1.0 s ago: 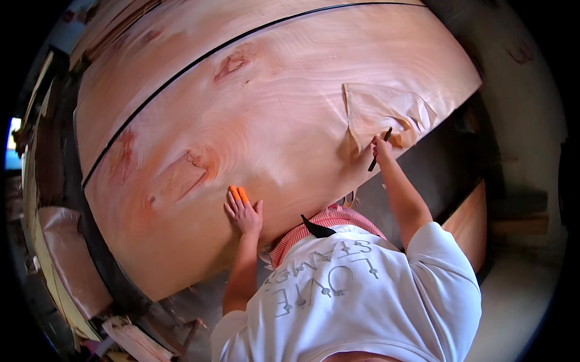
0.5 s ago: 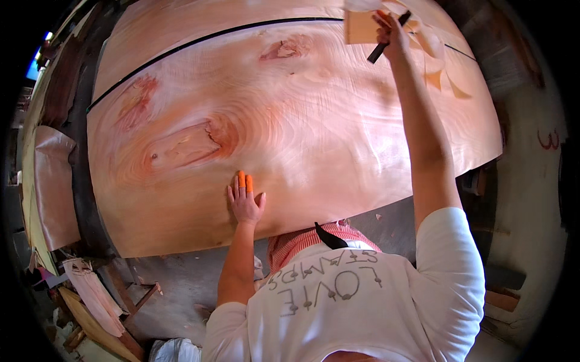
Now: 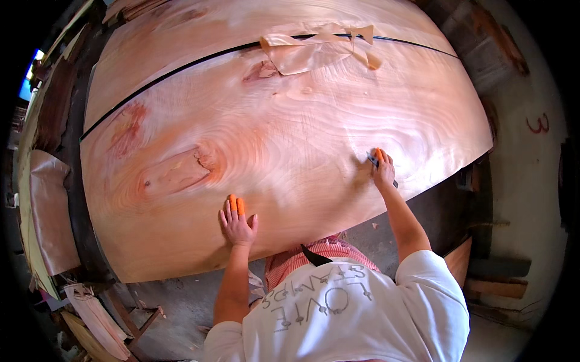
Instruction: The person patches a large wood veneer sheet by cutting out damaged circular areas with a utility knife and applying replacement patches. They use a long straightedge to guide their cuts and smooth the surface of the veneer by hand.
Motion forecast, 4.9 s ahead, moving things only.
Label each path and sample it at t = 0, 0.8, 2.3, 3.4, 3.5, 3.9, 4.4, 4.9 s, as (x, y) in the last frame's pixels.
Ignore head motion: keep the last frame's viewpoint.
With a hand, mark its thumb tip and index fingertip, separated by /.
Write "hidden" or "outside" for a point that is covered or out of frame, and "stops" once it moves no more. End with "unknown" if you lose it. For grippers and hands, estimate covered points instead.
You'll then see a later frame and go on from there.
black utility knife: (384, 170) (396, 185) hidden (156, 290) (154, 288) (126, 279) (153, 305) (142, 309)
large veneer sheet with hole: (276, 149) (265, 163) (267, 117) stops
veneer patch piece with curved cutout: (97, 319) (97, 319) (97, 319) (97, 319) (97, 319) (97, 319) (87, 304) (82, 309)
left hand: (255, 216)/(239, 200) (270, 241)/(256, 226) (233, 321)/(224, 316) (153, 340)/(154, 336) (150, 339)/(152, 335) (115, 332)/(117, 331) (92, 325)/(91, 326) (88, 324)/(90, 325)
right hand: (378, 165)/(377, 150) (396, 186)/(398, 174) (313, 263)/(311, 261) (157, 294)/(159, 291) (155, 291)/(157, 289) (123, 280)/(125, 278) (152, 307)/(155, 306) (142, 313)/(143, 310)

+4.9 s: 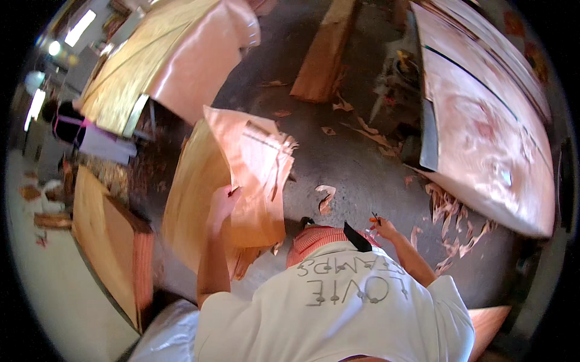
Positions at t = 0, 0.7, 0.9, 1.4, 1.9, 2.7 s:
black utility knife: (377, 220) (414, 288) (419, 280) (476, 254) (509, 194) (520, 178)
veneer patch piece with curved cutout: (246, 158) (361, 104) (413, 90) (492, 85) (494, 144) (491, 151)
left hand: (238, 189)/(233, 195) (367, 88)/(352, 82) (436, 76)/(423, 68) (509, 107)/(504, 102) (504, 162)/(502, 164) (486, 151)/(485, 155)
right hand: (375, 224)/(372, 222) (418, 285)/(416, 284) (422, 280)/(421, 276) (474, 255)/(474, 251) (509, 195)/(505, 192) (519, 173)/(516, 175)

